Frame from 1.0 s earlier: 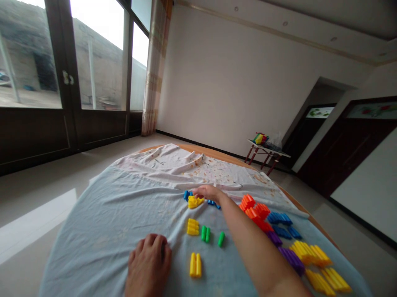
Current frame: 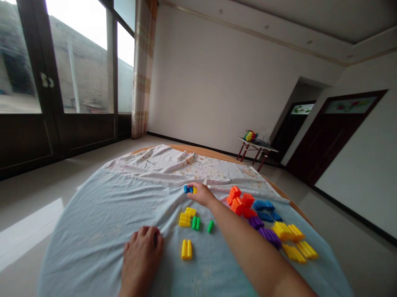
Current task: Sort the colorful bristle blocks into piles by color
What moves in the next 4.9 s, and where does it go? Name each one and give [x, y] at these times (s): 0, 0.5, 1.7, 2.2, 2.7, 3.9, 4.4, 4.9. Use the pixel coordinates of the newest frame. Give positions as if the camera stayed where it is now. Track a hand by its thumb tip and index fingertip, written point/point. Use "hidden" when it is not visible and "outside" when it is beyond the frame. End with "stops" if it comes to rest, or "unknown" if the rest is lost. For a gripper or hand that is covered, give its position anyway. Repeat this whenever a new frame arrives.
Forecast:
yellow two-tube block: [187, 249] [187, 249] [187, 249] [187, 249] [187, 249] [232, 255] [292, 242] [296, 244]
yellow ridged block: hidden [220, 240] [247, 269] [297, 246] [313, 247] stops
small yellow block: [195, 191] [208, 221] stops
blue two-tube block: [188, 189] [192, 230] stops
right hand: [189, 196]/[186, 187] [210, 228]/[207, 220] [246, 278]/[239, 256] [301, 254]/[294, 242] [291, 244]/[282, 233] [245, 275]/[242, 253] [301, 249]/[296, 238] [298, 241]/[293, 233]

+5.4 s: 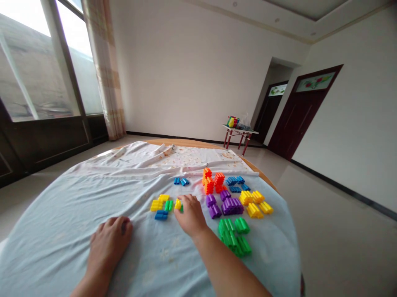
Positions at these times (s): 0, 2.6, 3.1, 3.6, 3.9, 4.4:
blue two-tube block: [161, 215] [161, 215] [161, 215] [161, 215] [161, 215] [168, 229]
left hand: [130, 222]/[130, 223] [124, 222]/[126, 224] [128, 221]/[128, 223] [141, 210]/[139, 204] stops
right hand: [179, 209]/[178, 199] [234, 204]/[229, 201] [172, 256]/[170, 242] [177, 249]/[173, 239] [165, 223]/[164, 216] [170, 218]/[162, 216]

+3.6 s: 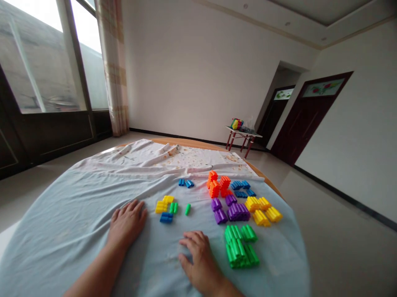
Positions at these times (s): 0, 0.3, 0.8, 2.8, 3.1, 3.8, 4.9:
blue two-tube block: [166, 218] [166, 218] [174, 232] hidden [251, 190] stops
blue ridged block: [189, 183] [189, 183] [189, 183] [189, 183] [189, 183] [188, 183] [200, 176]
right hand: [183, 254]/[179, 243] [171, 226]/[169, 218] [176, 220]/[168, 217] [255, 190]/[247, 186] [251, 179]/[245, 176] [189, 186]/[189, 182] [201, 184]/[200, 174]

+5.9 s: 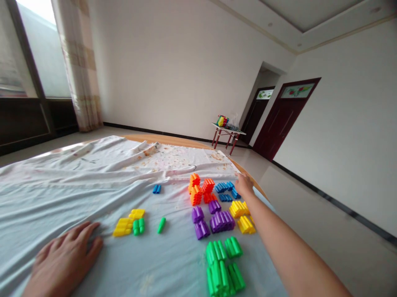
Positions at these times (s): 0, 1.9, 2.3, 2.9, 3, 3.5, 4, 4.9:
small blue block: [157, 189] [227, 189] hidden hidden hidden hidden hidden hidden
green two-tube block: [138, 226] [138, 226] [138, 226] [138, 226] [138, 226] [138, 228] [136, 222] [141, 296]
green single-tube block: [162, 224] [162, 224] [162, 224] [160, 229] [158, 228] hidden hidden [142, 251]
right hand: [237, 180]/[233, 175] [228, 194]/[226, 193] [225, 190]/[222, 189] [165, 228]/[157, 231] [163, 233]/[158, 232] [126, 249]/[136, 236] [136, 230]/[137, 222] outside/[139, 285]

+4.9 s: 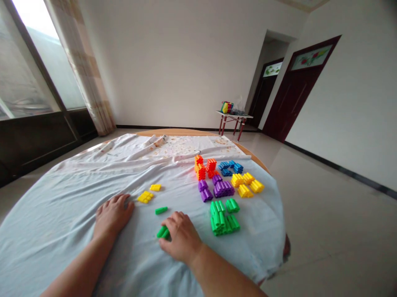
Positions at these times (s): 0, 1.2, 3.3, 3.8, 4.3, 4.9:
green two-tube block: [164, 233] [229, 218] [231, 221] stops
green single-tube block: [161, 210] [161, 210] [230, 232] [229, 219] [227, 218] [225, 219]
right hand: [159, 241]/[161, 227] [239, 224]/[225, 207] [231, 250]/[227, 231] [231, 228]/[225, 210] [230, 224]/[225, 210] [142, 221]/[141, 210]

